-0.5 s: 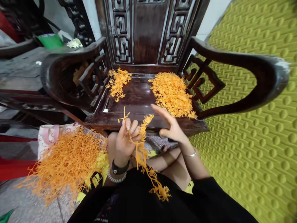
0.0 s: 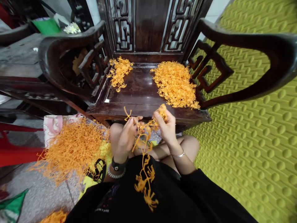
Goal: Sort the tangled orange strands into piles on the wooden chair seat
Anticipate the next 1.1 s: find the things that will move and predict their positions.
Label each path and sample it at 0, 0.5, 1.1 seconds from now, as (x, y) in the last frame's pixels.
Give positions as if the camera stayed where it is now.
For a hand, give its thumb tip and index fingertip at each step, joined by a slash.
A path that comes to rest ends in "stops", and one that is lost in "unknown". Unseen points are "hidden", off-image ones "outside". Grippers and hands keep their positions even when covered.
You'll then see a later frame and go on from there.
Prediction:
branching orange plastic strand: (145, 149) (200, 144) (164, 149)
left hand: (132, 118)/(136, 122) (141, 147)/(142, 142) (145, 136)/(148, 129)
right hand: (156, 112)/(156, 116) (229, 124)/(218, 128) (154, 150)/(152, 136)

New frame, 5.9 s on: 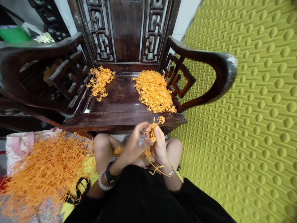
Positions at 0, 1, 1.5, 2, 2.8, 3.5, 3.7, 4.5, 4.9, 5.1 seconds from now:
branching orange plastic strand: (151, 141) (156, 153) (155, 162) (144, 163) (139, 137) (132, 133) (128, 129) (140, 141) (151, 147) (143, 153)
right hand: (155, 126)/(150, 132) (165, 123)/(167, 128) (234, 108)/(199, 130) (186, 83)/(175, 102) (161, 83)/(159, 86) unknown

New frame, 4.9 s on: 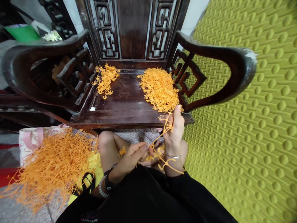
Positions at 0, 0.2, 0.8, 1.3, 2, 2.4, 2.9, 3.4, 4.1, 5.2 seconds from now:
branching orange plastic strand: (158, 147) (149, 153) (137, 111) (139, 128) (147, 130) (158, 139) (164, 129) (162, 137) (155, 161) (135, 137)
left hand: (149, 145)/(153, 157) (135, 147)/(137, 158) (128, 112)/(131, 114) (124, 115)/(125, 121) (130, 127)/(128, 134) (135, 135)/(129, 143) (102, 136)/(97, 131) (155, 142)/(151, 153) (148, 162)/(138, 173) (130, 141)/(130, 154)
right hand: (178, 106)/(173, 128) (231, 107)/(207, 121) (161, 85)/(167, 84) (143, 132)/(140, 124) (153, 112)/(148, 122) (209, 111)/(189, 129) (199, 108)/(173, 123) (178, 112)/(166, 132) (236, 129)/(199, 153) (162, 80)/(171, 82)

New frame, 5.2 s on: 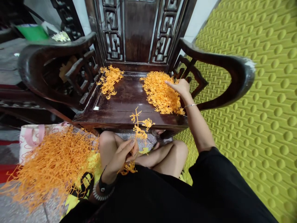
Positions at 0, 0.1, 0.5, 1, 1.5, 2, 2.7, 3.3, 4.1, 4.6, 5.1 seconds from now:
branching orange plastic strand: (138, 136) (139, 133) (149, 121) (135, 121) (145, 131) (147, 131) (135, 132) (151, 134) (141, 133) (144, 135) (128, 133)
left hand: (134, 140)/(133, 153) (136, 136)/(135, 148) (150, 118)/(149, 129) (135, 118)/(134, 129) (148, 125)/(143, 136) (151, 126)/(145, 138) (133, 127)/(130, 141) (154, 134)/(150, 145) (143, 131)/(137, 144) (145, 136)/(142, 148) (122, 122)/(120, 129)
right hand: (165, 83)/(173, 85) (163, 91)/(172, 86) (161, 101)/(158, 107) (161, 91)/(173, 86) (145, 118)/(142, 126) (156, 98)/(156, 116) (162, 86)/(172, 85) (147, 94)/(150, 110) (151, 119)/(133, 110) (158, 91)/(158, 109) (171, 74)/(174, 86)

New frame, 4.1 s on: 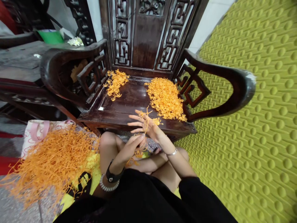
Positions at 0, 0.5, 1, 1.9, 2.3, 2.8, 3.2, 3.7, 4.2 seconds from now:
branching orange plastic strand: (144, 135) (146, 137) (132, 135) (154, 133) (158, 135) (155, 133) (148, 149) (142, 153) (140, 153)
left hand: (146, 134)/(140, 146) (148, 138)/(143, 150) (126, 124)/(125, 130) (137, 129)/(139, 129) (150, 131)/(150, 138) (158, 133)/(153, 143) (146, 150)/(144, 161) (131, 161)/(131, 173) (125, 162)/(124, 174)
right hand: (155, 122)/(137, 113) (162, 97)/(162, 114) (175, 81)/(178, 93) (163, 112)/(156, 130) (163, 115)/(154, 123) (167, 100)/(172, 118) (171, 130)/(178, 145) (168, 131)/(179, 154) (167, 130)/(184, 149)

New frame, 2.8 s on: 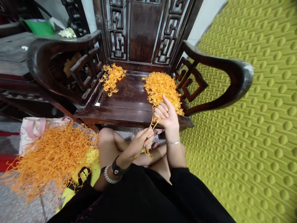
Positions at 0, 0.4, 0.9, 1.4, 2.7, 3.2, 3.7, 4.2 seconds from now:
branching orange plastic strand: (152, 127) (144, 142) (139, 146) (137, 147) hidden hidden hidden hidden
small bunch of orange strands: (113, 77) (113, 77) (113, 77) (113, 77) (113, 77) (113, 77) (110, 80) (99, 94)
left hand: (155, 127)/(150, 138) (142, 144)/(141, 155) (128, 154)/(127, 167) (122, 155)/(121, 167) (52, 149)/(57, 152) (70, 140)/(52, 141) (46, 157)/(35, 155) (94, 112)/(86, 104)
right hand: (164, 94)/(169, 112) (167, 124)/(175, 138) (164, 124)/(175, 147) (163, 123)/(180, 142) (169, 93)/(170, 91) (135, 92)/(137, 91) (108, 97)/(105, 97) (103, 122)/(98, 118)

